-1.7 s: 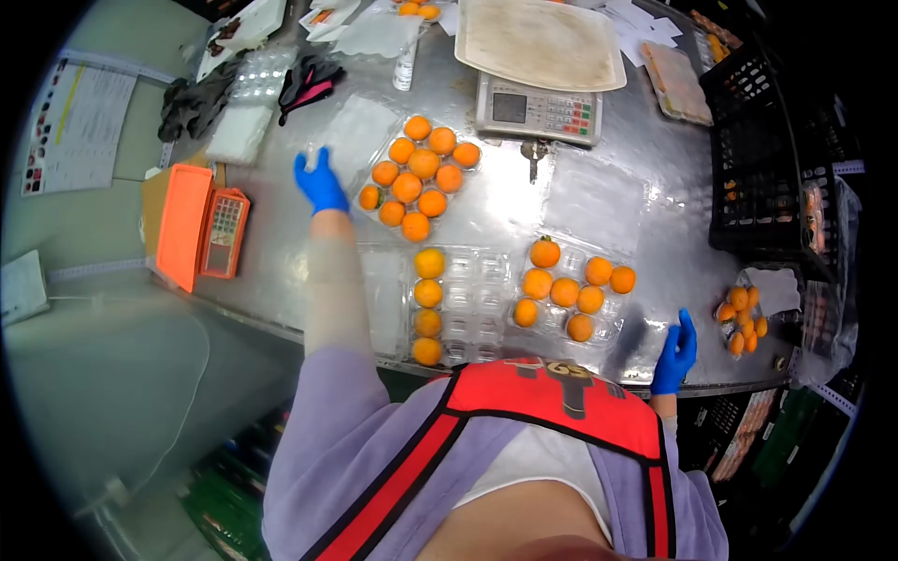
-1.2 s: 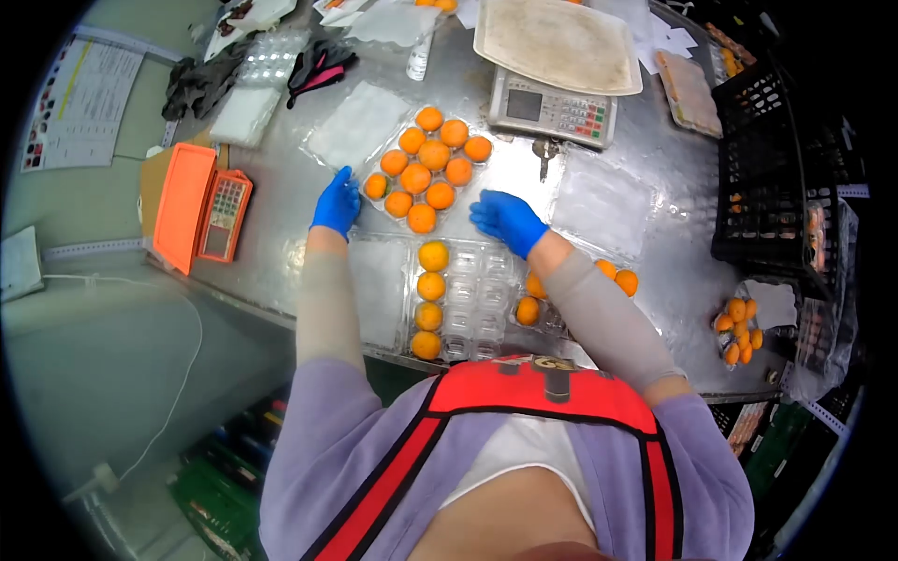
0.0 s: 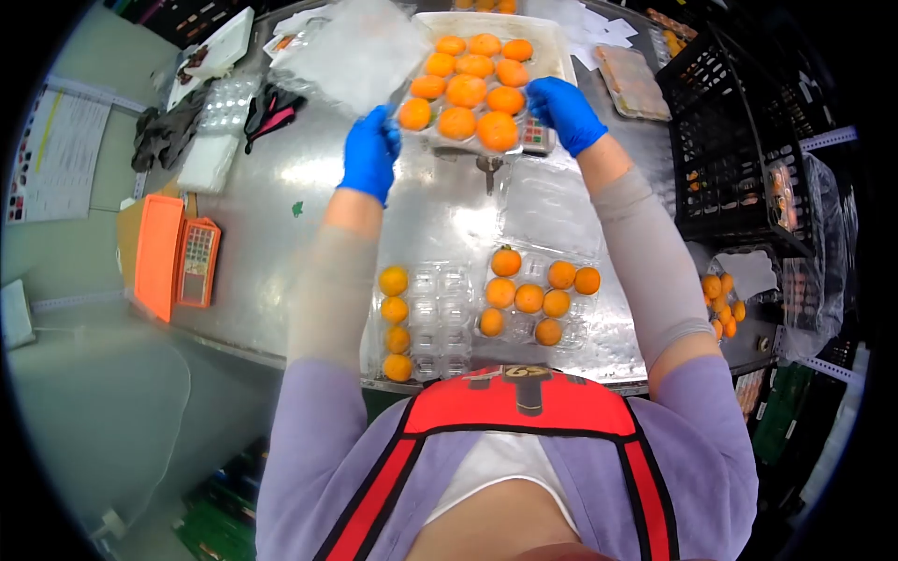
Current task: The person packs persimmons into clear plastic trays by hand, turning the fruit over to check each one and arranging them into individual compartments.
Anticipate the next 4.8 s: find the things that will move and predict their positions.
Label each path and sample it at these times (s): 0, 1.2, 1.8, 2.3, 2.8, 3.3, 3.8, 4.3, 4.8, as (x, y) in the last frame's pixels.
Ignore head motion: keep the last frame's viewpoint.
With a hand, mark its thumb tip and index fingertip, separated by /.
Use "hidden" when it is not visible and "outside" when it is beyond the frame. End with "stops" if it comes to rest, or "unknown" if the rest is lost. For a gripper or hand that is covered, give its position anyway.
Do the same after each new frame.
clear clamshell tray full of persimmons: (460, 90) (495, 57) stops
clear clamshell tray with four persimmons: (411, 323) (411, 323) (412, 325) (405, 300) (389, 271) stops
left hand: (382, 107)/(390, 109) (358, 300)/(351, 282) (461, 385)/(454, 349) (452, 361)/(449, 331) (455, 331)/(459, 303) (481, 371)/(478, 330) (506, 376)/(507, 339) (522, 372)/(517, 340) (519, 372)/(516, 343)
right hand: (531, 85)/(530, 95) (622, 343)/(628, 330) (567, 303)/(581, 264) (624, 352)/(636, 335) (625, 359)/(635, 345) (623, 362)/(626, 348) (623, 360)/(623, 349) (619, 360)/(621, 349) (625, 371)/(621, 363)

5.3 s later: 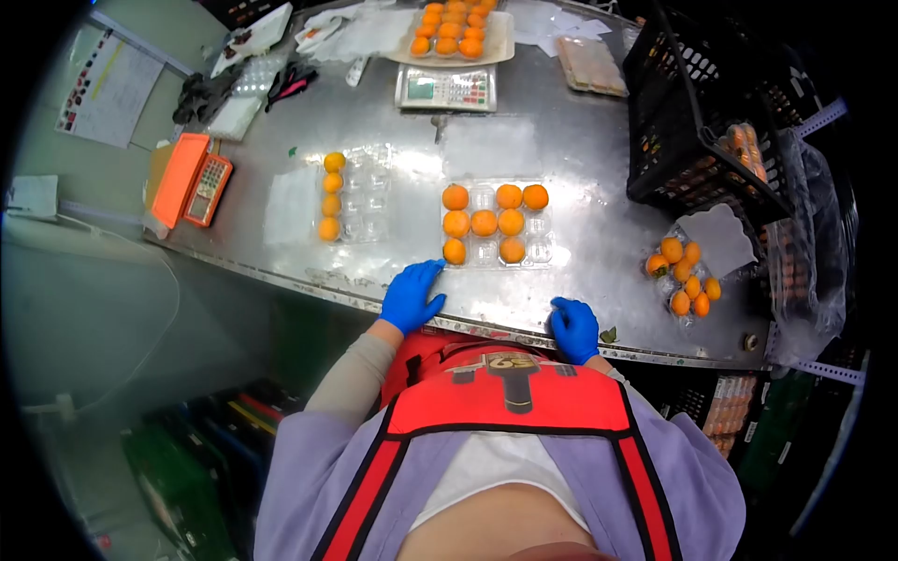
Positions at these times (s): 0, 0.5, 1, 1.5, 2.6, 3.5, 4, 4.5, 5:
orange persimmon: (483, 222) (483, 222) (483, 222) (483, 222) (497, 212) (490, 191) (489, 192) (487, 189) (434, 190)
left hand: (442, 297)/(441, 263) (431, 255)/(414, 225) (447, 206)/(432, 177) (459, 237)/(447, 202) (494, 227)/(489, 183) (480, 193)/(477, 158) (477, 188)/(478, 162) (464, 170)/(476, 159) (441, 199)/(426, 169)
right hand: (557, 314)/(557, 305) (574, 253)/(573, 241) (558, 213)/(559, 188) (547, 211)/(562, 189) (547, 214)/(555, 189) (505, 178)/(480, 177) (502, 177)/(479, 177) (503, 173)/(476, 180) (573, 197)/(581, 182)

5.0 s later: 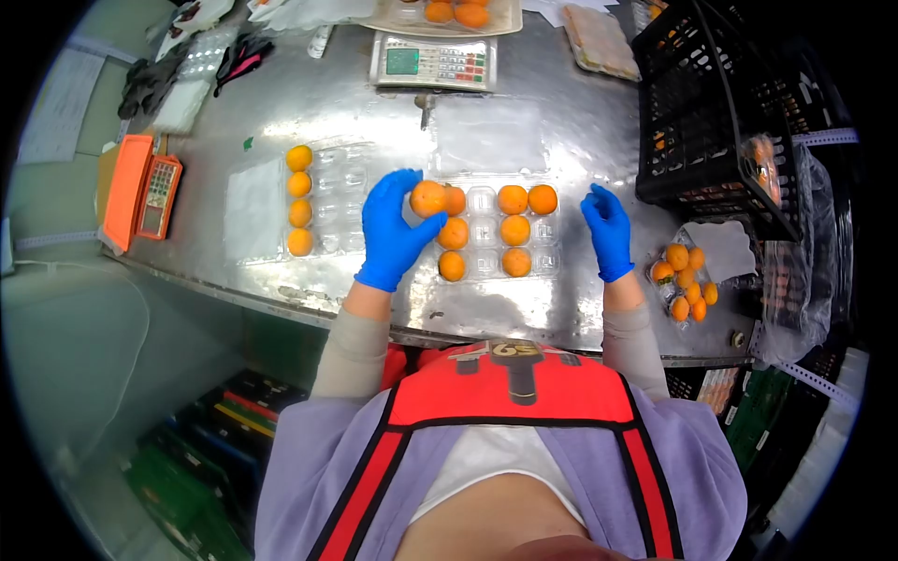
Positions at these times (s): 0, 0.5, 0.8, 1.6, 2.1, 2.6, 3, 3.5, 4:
orange persimmon: (428, 199) (484, 211) (483, 197) stops
orange persimmon: (542, 199) (544, 200) (564, 191) (565, 189) (539, 205) (553, 192) (561, 175) (541, 197) hidden
orange persimmon: (453, 201) (453, 201) (453, 201) (453, 201) (453, 201) (453, 201) (453, 201) (449, 200) (471, 195)
left hand: (439, 214)/(419, 177) (490, 228)/(480, 189) (487, 214)/(478, 174) (507, 200)/(494, 157) (522, 180)/(534, 163) (486, 176)/(516, 171) (405, 185)/(399, 162) (453, 212)/(441, 182) (470, 214)/(460, 171)
right hand: (586, 203)/(593, 184) (550, 215)/(546, 175) (561, 216)/(591, 159) (560, 214)/(594, 160) (536, 229)/(567, 177) (581, 187)/(549, 164) (567, 181)/(564, 158) (541, 210)/(548, 180) (522, 206)/(522, 168)

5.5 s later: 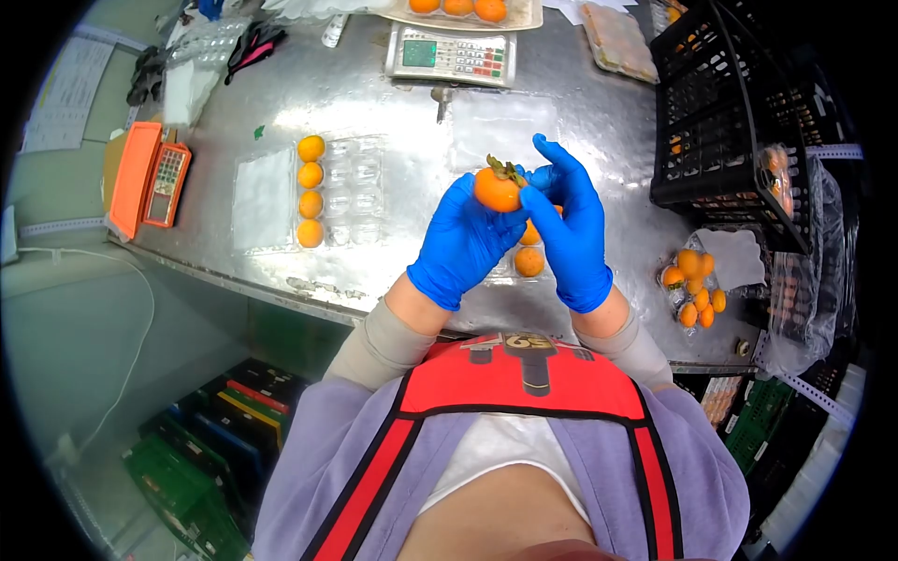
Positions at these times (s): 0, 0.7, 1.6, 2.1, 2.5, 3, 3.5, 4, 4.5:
orange persimmon: (498, 188) (466, 189) (461, 197) stops
orange persimmon: (466, 229) (466, 229) (470, 229) (491, 222) (500, 217) (498, 204) (510, 218) (530, 195) (520, 208)
left hand: (466, 176)/(508, 168) (472, 202)/(475, 167) (471, 242)/(470, 210) (493, 255)/(470, 179) (503, 250)/(492, 179) (505, 239)/(487, 164) (515, 239)/(510, 179) (527, 236)/(496, 149) (520, 230)/(519, 173)
right hand: (525, 196)/(540, 145) (567, 232)/(572, 207) (557, 240)/(563, 213) (516, 243)/(506, 192) (514, 229)/(500, 195) (529, 224)/(509, 191) (529, 197)/(501, 196) (547, 199)/(524, 166) (510, 235)/(542, 169)

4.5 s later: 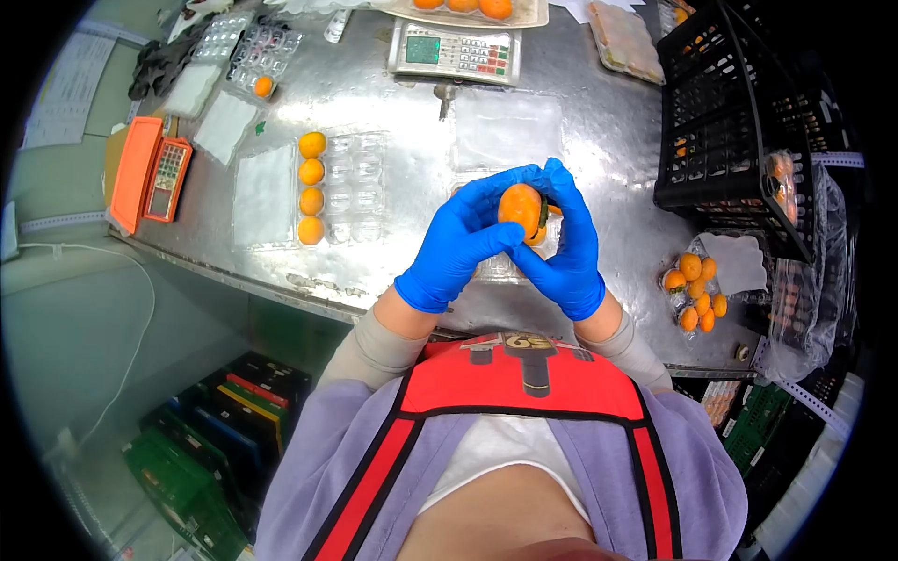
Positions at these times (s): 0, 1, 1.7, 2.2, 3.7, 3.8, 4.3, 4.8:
orange persimmon: (522, 212) (528, 222) (515, 205) (513, 208) (564, 234) stops
orange persimmon: (536, 234) (536, 234) (536, 234) (536, 234) (542, 225) (533, 214) (537, 213) (564, 201)
left hand: (521, 234)/(522, 176) (534, 255)/(523, 189) (513, 208)/(518, 173) (510, 200)/(514, 180) (529, 235)/(535, 200) (527, 233)/(529, 188) (512, 235)/(512, 175) (372, 229)/(351, 198)
right hand: (511, 238)/(546, 173) (553, 197)/(531, 185) (507, 230)/(526, 179) (505, 230)/(523, 180) (562, 246)/(580, 218) (568, 243)/(588, 210) (530, 243)/(547, 182) (600, 187)/(531, 195)

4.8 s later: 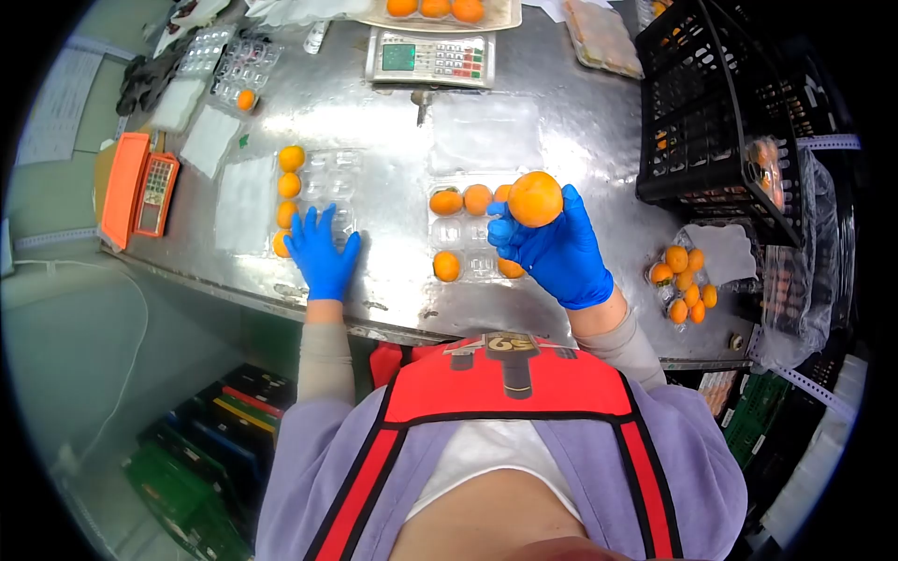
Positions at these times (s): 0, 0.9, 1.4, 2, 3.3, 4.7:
clear clamshell tray with four persimmons: (305, 199) (276, 228) stops
orange persimmon: (535, 199) (529, 209) (520, 222) (498, 212) (498, 212) (542, 260)
left hand: (355, 237)/(333, 207) (320, 253)/(297, 244) (472, 227)/(473, 168) (502, 249)/(474, 150) (496, 230)/(502, 171) (436, 270)/(424, 241)
right hand: (572, 183)/(503, 195) (522, 238)/(529, 183) (509, 255)/(536, 187) (524, 243)/(543, 164) (497, 240)/(523, 169) (549, 241)/(554, 222)

